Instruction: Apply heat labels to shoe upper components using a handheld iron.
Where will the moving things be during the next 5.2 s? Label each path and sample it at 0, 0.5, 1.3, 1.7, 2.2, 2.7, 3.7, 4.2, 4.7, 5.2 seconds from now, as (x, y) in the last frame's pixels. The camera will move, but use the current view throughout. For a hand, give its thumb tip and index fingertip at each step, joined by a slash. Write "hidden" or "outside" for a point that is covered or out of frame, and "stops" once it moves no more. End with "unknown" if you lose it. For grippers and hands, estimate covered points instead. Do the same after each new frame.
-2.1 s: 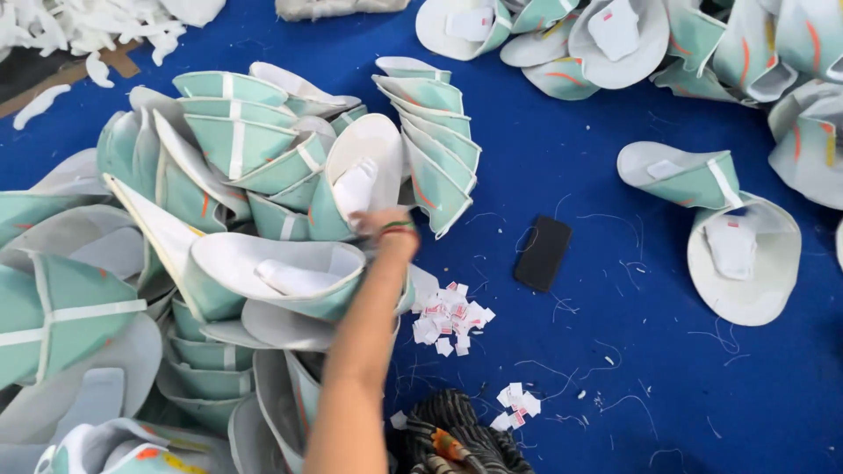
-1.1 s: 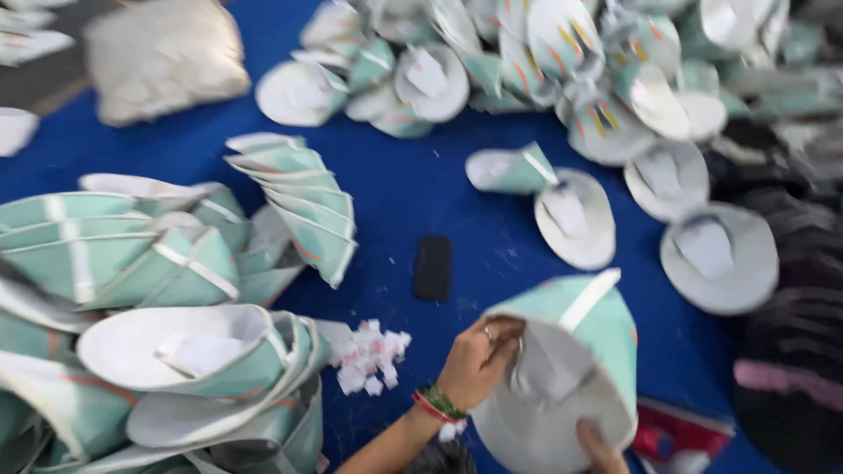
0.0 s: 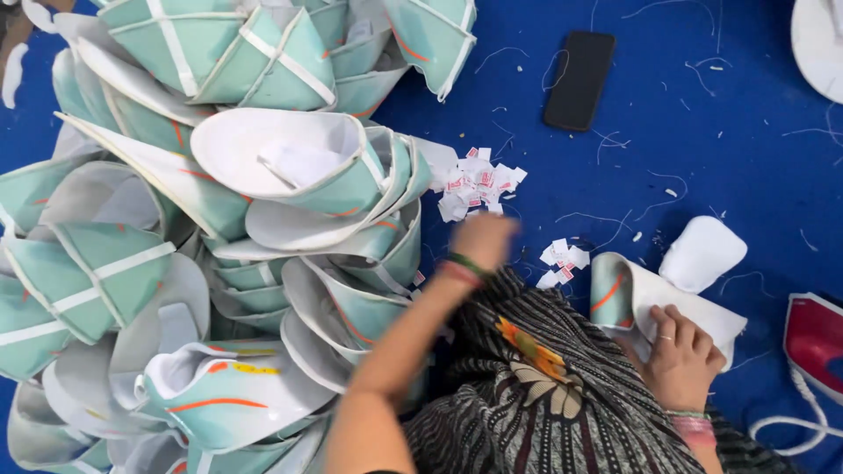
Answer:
red and white iron: (817, 342) (817, 342) (817, 342) (817, 342) (817, 342) outside (746, 293) (756, 283) (736, 285) outside
mint and white shoe upper: (661, 300) (662, 306) (621, 325) (622, 332) (624, 329) (629, 336) (629, 325) (632, 322) (633, 317) (612, 343)
small white heat label: hidden hidden (688, 280) (691, 283) (702, 288) (703, 288) hidden hidden hidden hidden
left hand: (501, 234)/(513, 232) (428, 269)/(423, 271) (693, 282)/(698, 283) (693, 282)/(695, 275) (653, 303)/(700, 286) (643, 294)/(696, 285) (640, 385)/(672, 329) (639, 380)/(671, 322) (635, 366)/(671, 311) (655, 346)/(681, 290)
right hand: (621, 340)/(659, 306) (642, 319)/(652, 300) (637, 333)/(655, 311) (631, 337)/(711, 299) (633, 338)/(706, 292) (823, 360)/outside (698, 275)/(738, 284) (713, 267)/(750, 276) (692, 269)/(728, 272) (833, 304)/outside

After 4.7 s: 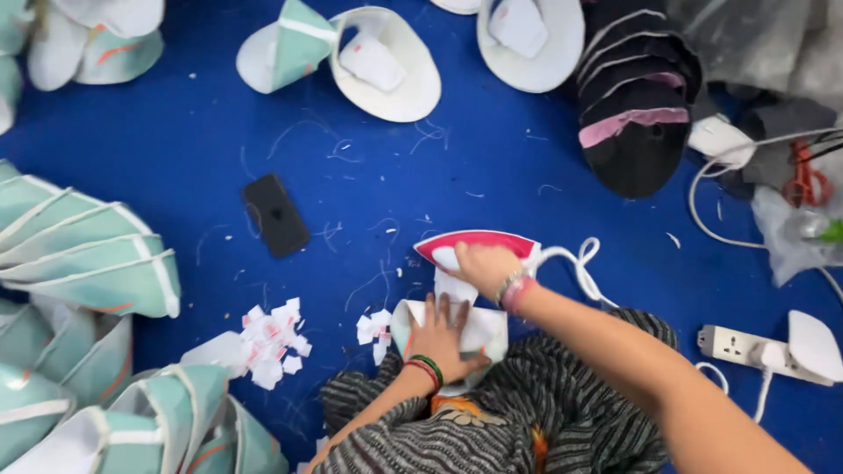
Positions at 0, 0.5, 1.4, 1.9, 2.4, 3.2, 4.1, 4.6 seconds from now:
red and white iron: (477, 254) (516, 214) (548, 241) stops
mint and white shoe upper: (452, 332) (461, 360) hidden hidden hidden hidden hidden hidden
mint and white shoe upper: (92, 442) (92, 442) (92, 442) (25, 449) (468, 207) (448, 289) (481, 300) (477, 324)
left hand: (483, 361)/(466, 304) (480, 335)/(460, 283) (236, 278)/(211, 258) (117, 430)/(64, 426) (384, 294)/(372, 262) (430, 319)/(445, 276) outside/(325, 467) (308, 448)/(311, 444)
right hand: (447, 270)/(466, 250) (514, 226)/(535, 221) unknown

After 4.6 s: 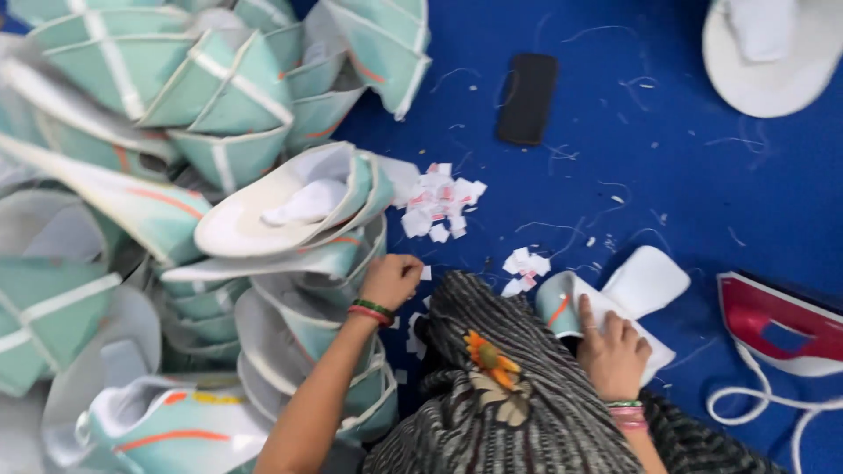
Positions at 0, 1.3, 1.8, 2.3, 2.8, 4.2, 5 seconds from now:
red and white iron: (782, 324) (782, 324) (782, 324) (782, 324) (779, 274) (722, 268) (711, 264)
mint and white shoe upper: (606, 316) (614, 324) (628, 325) (621, 324) (615, 330) (605, 324) (604, 326)
small white heat label: (425, 273) (643, 265) (665, 267) (658, 266) (655, 265) hidden hidden
left hand: (418, 271)/(420, 271) (646, 262)/(644, 260) (620, 266)/(644, 249) (609, 291)/(654, 264) (607, 281)/(651, 261) (617, 376)/(636, 322) (617, 361)/(639, 308)
right hand: (591, 338)/(585, 299) (597, 319)/(667, 271) (604, 323)/(671, 268) (620, 316)/(678, 275) (773, 287)/(802, 295) (661, 258)/(704, 250) (677, 240)/(715, 247)

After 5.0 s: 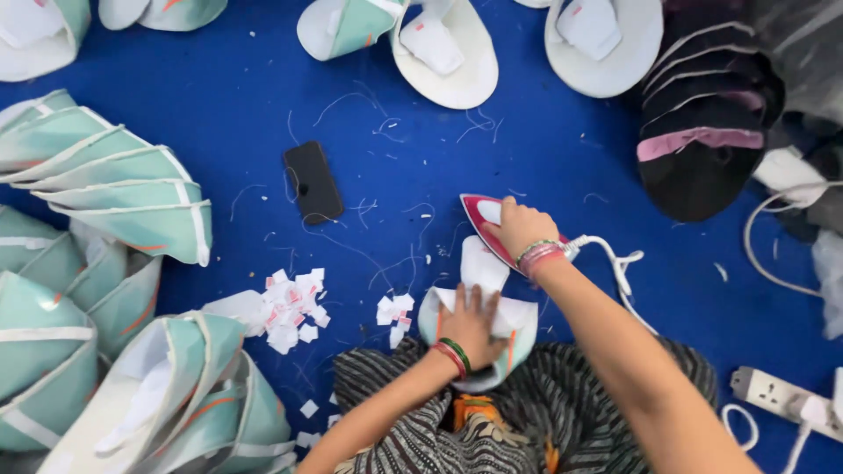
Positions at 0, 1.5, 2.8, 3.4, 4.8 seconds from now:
red and white iron: (511, 233) (588, 249) stops
mint and white shoe upper: (125, 395) (249, 306) (491, 324) (489, 324) (490, 341)
left hand: (512, 342)/(500, 288) (328, 330)/(307, 303) (431, 316)/(431, 305) (320, 431)/(323, 431) (491, 266)/(494, 259)

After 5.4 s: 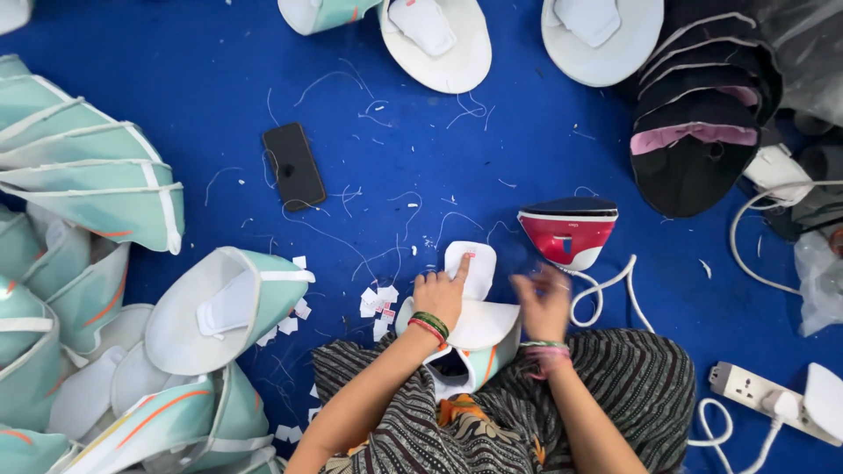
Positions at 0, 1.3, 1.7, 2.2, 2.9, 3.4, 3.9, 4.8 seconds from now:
red and white iron: (568, 233) (518, 257) (531, 244) (512, 237) (546, 169) (574, 235) stops
mint and white shoe upper: (464, 329) (472, 329) (481, 327) (479, 323) (445, 44) hidden hidden hidden
mint and white shoe upper: (224, 309) (224, 309) (224, 309) (224, 309) (224, 309) (224, 309) (401, 236) (492, 301)
left hand: (450, 288)/(466, 254) (501, 313)/(487, 280) (515, 344)/(505, 293) (511, 345)/(501, 293) (467, 102)/(461, 37) (315, 288)/(252, 255) (384, 263)/(379, 233) (497, 303)/(481, 296)
right hand: (508, 282)/(534, 263) (488, 251)/(517, 239) (495, 241)/(525, 231) (491, 236)/(518, 221) (551, 186)/(573, 187) (561, 257)/(578, 255) (462, 340)/(501, 277) (574, 269)/(559, 261)

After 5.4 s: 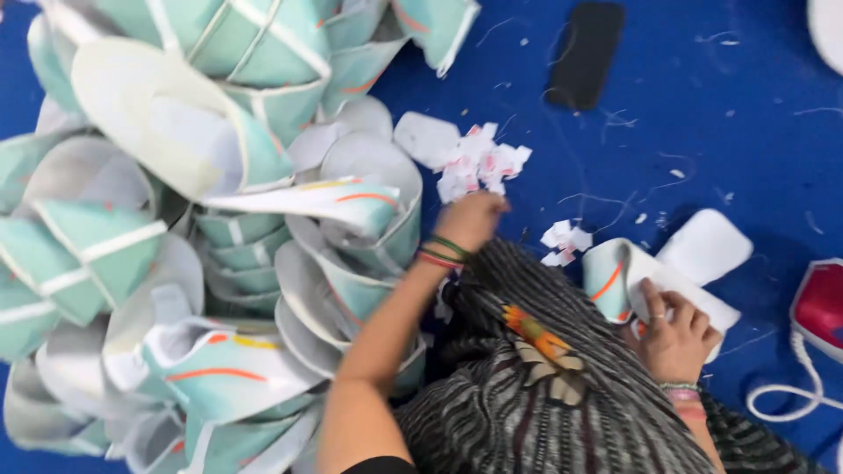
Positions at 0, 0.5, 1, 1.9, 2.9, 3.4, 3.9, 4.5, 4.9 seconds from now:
red and white iron: (821, 311) (821, 311) (821, 311) (821, 311) (821, 311) (821, 311) (821, 311) (821, 311) outside
mint and white shoe upper: (659, 283) (646, 291) (634, 294) (627, 312) (610, 307) (612, 308) (610, 312) (615, 311) (622, 311)
small white heat label: hidden hidden hidden (662, 271) (700, 255) (706, 264) (716, 276) (711, 270) (713, 265)
left hand: (499, 217)/(506, 215) (445, 271)/(444, 263) (492, 235)/(488, 224) (657, 271)/(666, 261) (701, 249)/(697, 245) (709, 259)/(709, 257) (691, 211)/(699, 207) (667, 278)/(709, 264) (665, 272)/(708, 258)
right hand: (626, 328)/(645, 283) (635, 320)/(634, 288) (623, 313)/(632, 281) (643, 328)/(653, 307) (621, 328)/(702, 280) (618, 328)/(700, 282) (624, 337)/(717, 277) (643, 330)/(715, 292) outside

